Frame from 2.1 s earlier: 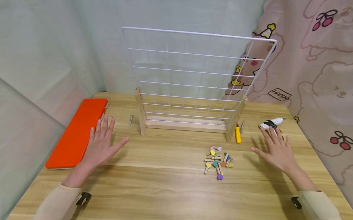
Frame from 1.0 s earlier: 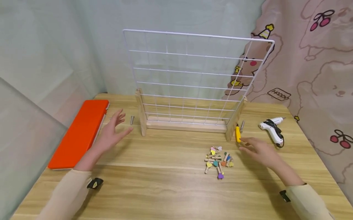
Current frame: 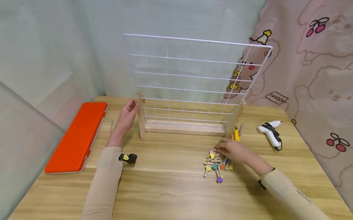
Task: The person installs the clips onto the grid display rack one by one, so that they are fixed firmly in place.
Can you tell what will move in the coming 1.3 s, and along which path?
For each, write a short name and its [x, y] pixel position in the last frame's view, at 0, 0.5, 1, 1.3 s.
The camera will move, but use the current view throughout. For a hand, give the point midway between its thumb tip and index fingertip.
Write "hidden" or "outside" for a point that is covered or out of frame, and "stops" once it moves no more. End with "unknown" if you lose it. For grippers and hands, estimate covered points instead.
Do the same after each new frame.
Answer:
pale lilac heart clip: [217, 150] [215, 148] [209, 126] [189, 99]
right hand: [211, 151] [211, 148] [205, 128] [187, 102]

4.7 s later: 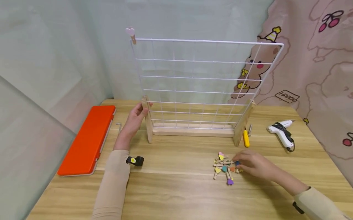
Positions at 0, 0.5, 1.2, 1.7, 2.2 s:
dark green heart clip: [233, 159] [232, 158] [231, 157] [234, 155] [214, 136]
right hand: [230, 164] [230, 160] [229, 159] [229, 156] [210, 140]

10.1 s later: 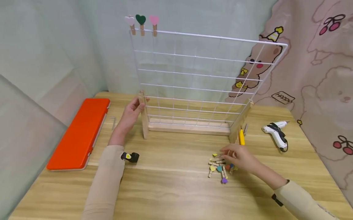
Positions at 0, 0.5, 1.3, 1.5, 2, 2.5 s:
blue heart clip: [232, 167] [231, 168] [232, 167] [231, 167] [220, 155] [207, 105]
right hand: [216, 154] [225, 165] [225, 167] [224, 166] [215, 155] [200, 108]

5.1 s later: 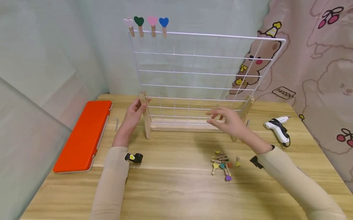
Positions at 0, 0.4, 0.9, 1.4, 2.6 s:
pale yellow heart clip: [238, 162] [238, 162] [238, 164] [237, 158] [224, 53]

